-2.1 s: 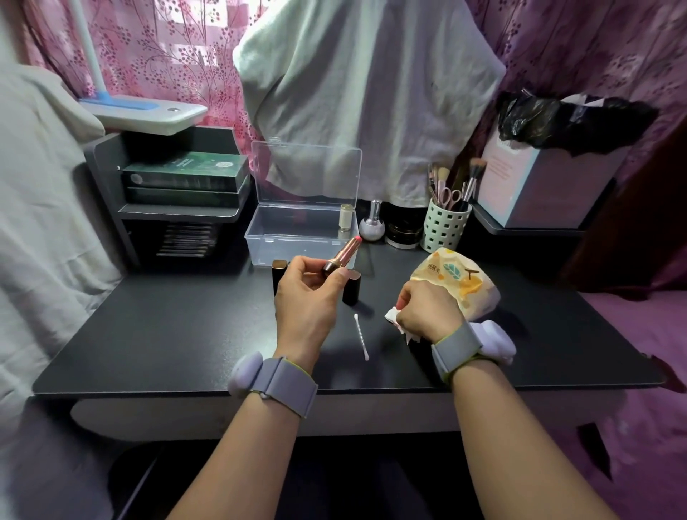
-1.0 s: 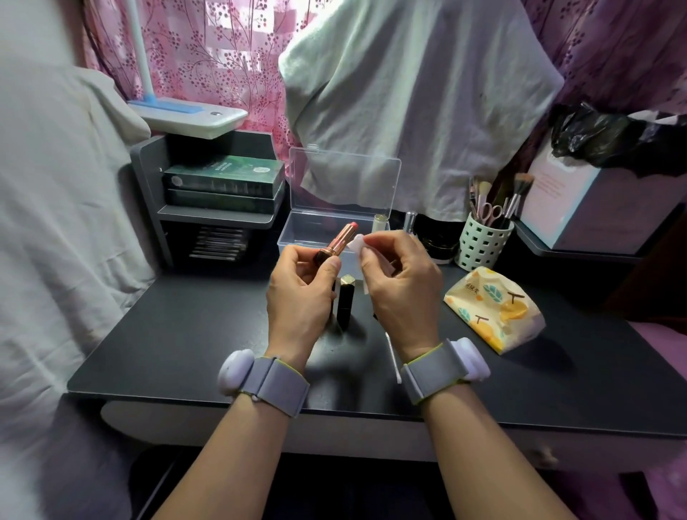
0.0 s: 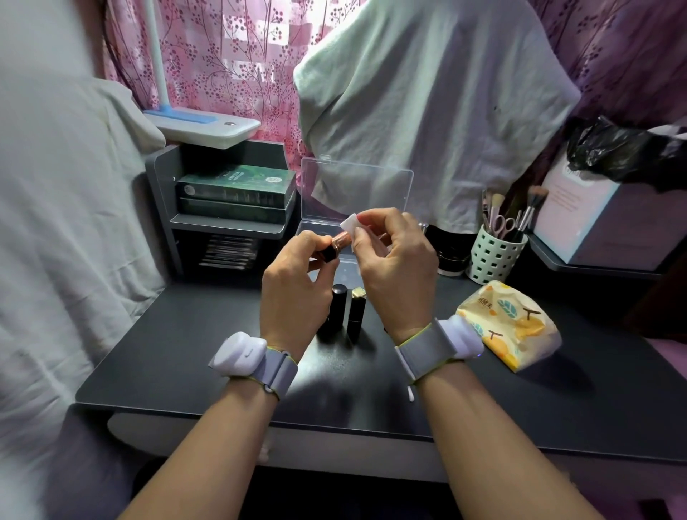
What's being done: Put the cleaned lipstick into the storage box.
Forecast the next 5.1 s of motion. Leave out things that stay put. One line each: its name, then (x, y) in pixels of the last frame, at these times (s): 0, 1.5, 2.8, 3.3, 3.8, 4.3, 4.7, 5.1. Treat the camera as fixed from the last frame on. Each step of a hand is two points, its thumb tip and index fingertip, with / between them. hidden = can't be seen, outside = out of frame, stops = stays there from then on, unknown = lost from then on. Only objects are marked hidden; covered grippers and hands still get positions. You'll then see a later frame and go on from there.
rose-gold lipstick tube with black base: (337, 244) (346, 241) (351, 253) (349, 250) (352, 249) (347, 256) (340, 238) (340, 244)
white cleaning wipe: (352, 225) (348, 246) (366, 247) (358, 273) (362, 256) (353, 248) (336, 263) (346, 258)
left hand: (333, 259)/(330, 249) (346, 258)/(335, 256) (336, 261)/(360, 280) (335, 259)/(364, 276) (337, 257)/(363, 270) (339, 260)/(353, 275) (324, 252)/(349, 266) (324, 256)/(349, 266)
right hand: (359, 228)/(358, 223) (357, 250)/(356, 240) (369, 238)/(371, 239) (361, 266)/(363, 268) (362, 251)/(368, 252) (361, 243)/(360, 234) (345, 261)/(344, 255) (353, 252)/(352, 249)

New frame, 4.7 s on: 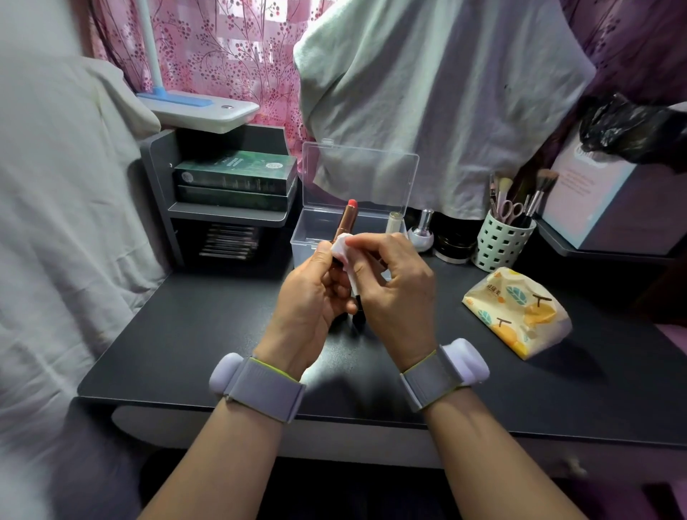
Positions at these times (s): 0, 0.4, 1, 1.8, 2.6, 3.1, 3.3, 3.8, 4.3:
rose-gold lipstick tube with black base: (346, 224) (346, 231) (349, 235) (340, 239) (345, 237) (331, 260) (326, 266) (326, 267) (331, 248)
white cleaning wipe: (342, 251) (353, 246) (355, 244) (377, 247) (337, 256) (336, 251) (331, 257) (332, 249) (357, 262)
left hand: (329, 240)/(355, 254) (329, 244)/(355, 254) (336, 249)/(355, 263) (343, 262)/(323, 265) (335, 258)/(324, 265) (330, 266)/(325, 266) (326, 270)/(323, 269) (324, 275)/(319, 271) (325, 269)/(313, 264)
right hand: (352, 248)/(350, 243) (360, 239)/(358, 236) (364, 237)/(362, 234) (389, 233)/(391, 231) (340, 256)/(344, 248) (347, 248)/(342, 239) (342, 253)/(333, 247) (351, 251)/(340, 242) (372, 254)/(360, 249)

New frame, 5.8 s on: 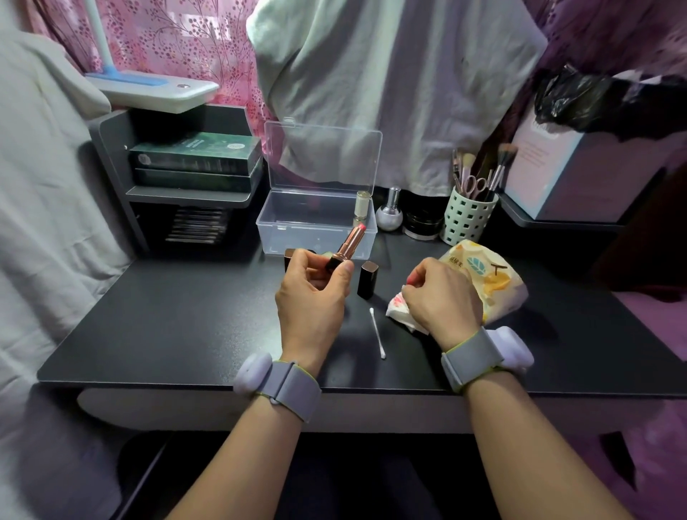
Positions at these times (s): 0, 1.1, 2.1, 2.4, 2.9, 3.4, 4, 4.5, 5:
rose-gold lipstick tube with black base: (347, 247) (314, 233) (302, 266) (302, 267) (301, 264) (300, 264) (300, 258) (300, 261) (294, 261)
white cleaning wipe: (401, 311) (388, 303) stops
white cotton swab: (378, 332) (360, 272) (320, 228) (314, 234) (325, 236) (334, 248) (335, 245) (319, 239) (309, 244)
left hand: (349, 262)/(335, 270) (311, 254)/(302, 254) (273, 262)/(296, 270) (276, 263)/(295, 271) (274, 264)/(295, 272) (280, 272)/(305, 274) (279, 267)/(298, 270) (274, 264)/(291, 270) (272, 264)/(289, 265)
right hand: (413, 282)/(411, 282) (360, 271)/(358, 267) (323, 219)/(318, 221) (315, 225)/(307, 228) (329, 230)/(321, 231) (336, 242)/(331, 244) (332, 247)/(336, 248) (316, 237)/(318, 239) (305, 244)/(305, 245)

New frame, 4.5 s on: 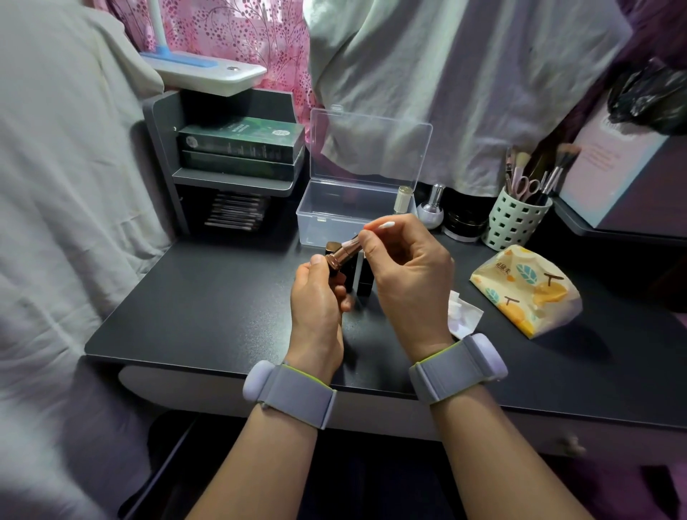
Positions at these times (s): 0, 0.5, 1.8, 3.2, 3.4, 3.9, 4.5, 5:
rose-gold lipstick tube with black base: (342, 255) (336, 255) (335, 245) (347, 279) (348, 280) (352, 280) (349, 277) (341, 267)
white cotton swab: (368, 235) (356, 239) (375, 245) (367, 239) (366, 241) (372, 239) (373, 240) (383, 241)
left hand: (315, 257)/(333, 265) (313, 256)/(330, 259) (317, 258)/(340, 256) (329, 262)/(359, 270) (328, 263)/(358, 272) (331, 264)/(365, 272) (330, 263)/(363, 270) (336, 260)/(358, 264)
right hand: (365, 232)/(367, 234) (353, 239)/(353, 240) (374, 245)/(372, 246) (366, 240)/(359, 245) (369, 240)/(362, 244) (376, 236)/(369, 241) (376, 236)/(370, 242) (381, 242)/(376, 247)

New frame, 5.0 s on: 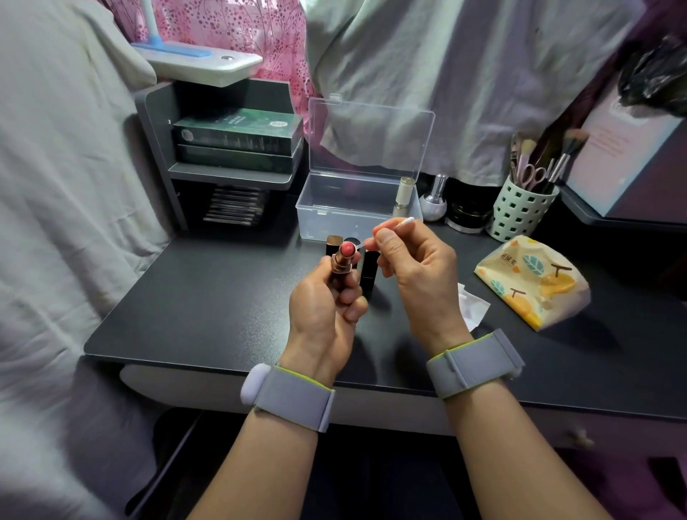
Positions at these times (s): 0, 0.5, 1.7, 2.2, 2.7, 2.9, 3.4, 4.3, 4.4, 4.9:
rose-gold lipstick tube with black base: (342, 262) (345, 252) (350, 245) (352, 250) (353, 243) (352, 244) (359, 245) (364, 253) stops
white cotton swab: (385, 234) (388, 239) (376, 249) (369, 239) (387, 244) (400, 249) (386, 290) (397, 327) stops
left hand: (337, 254)/(360, 258) (337, 259)/(362, 258) (324, 259)/(349, 255) (330, 262)/(348, 257) (327, 262)/(347, 259) (328, 261)/(345, 259) (335, 263)/(348, 264) (342, 263)/(356, 265) (346, 265)/(356, 265) (348, 267)/(358, 265)
right hand: (383, 235)/(378, 240) (389, 238)/(385, 242) (377, 246)/(373, 251) (369, 238)/(364, 243) (389, 239)/(384, 247) (403, 240)/(399, 249) (379, 281)/(388, 277) (374, 234)/(374, 246) stops

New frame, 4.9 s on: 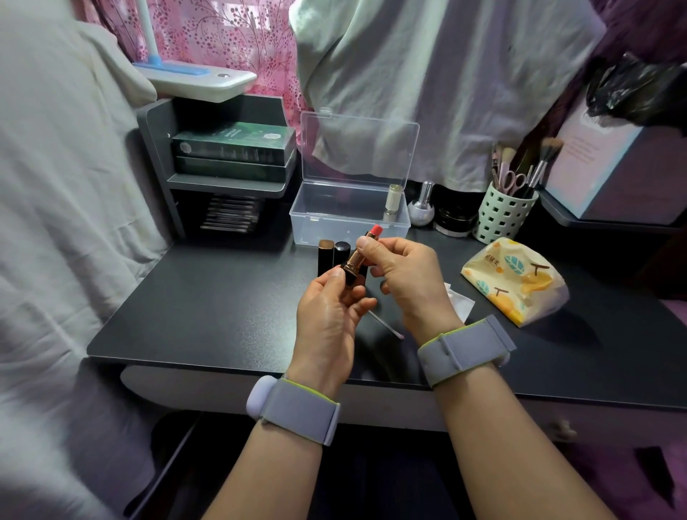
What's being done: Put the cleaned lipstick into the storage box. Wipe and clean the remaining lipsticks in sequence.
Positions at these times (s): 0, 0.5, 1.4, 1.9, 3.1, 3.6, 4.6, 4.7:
rose-gold lipstick tube with black base: (357, 257) (352, 256) (363, 251) (367, 259) (374, 266) (366, 270) (375, 196) (372, 181)
black lipstick cap: hidden hidden (400, 275) (400, 275) (406, 243) (384, 250) (395, 178) (391, 163)
left hand: (339, 268)/(348, 267) (334, 261)/(357, 265) (348, 259)/(358, 265) (355, 270)/(362, 273) (362, 277)/(371, 280) (365, 269)/(373, 271) (374, 195)/(380, 201) (371, 181)/(377, 188)
right hand: (360, 240)/(363, 249) (359, 239)/(357, 245) (419, 230)/(414, 235) (399, 258)/(414, 247) (414, 225)/(412, 233) (389, 230)/(388, 238) (402, 163)/(397, 171) (400, 149)/(396, 154)

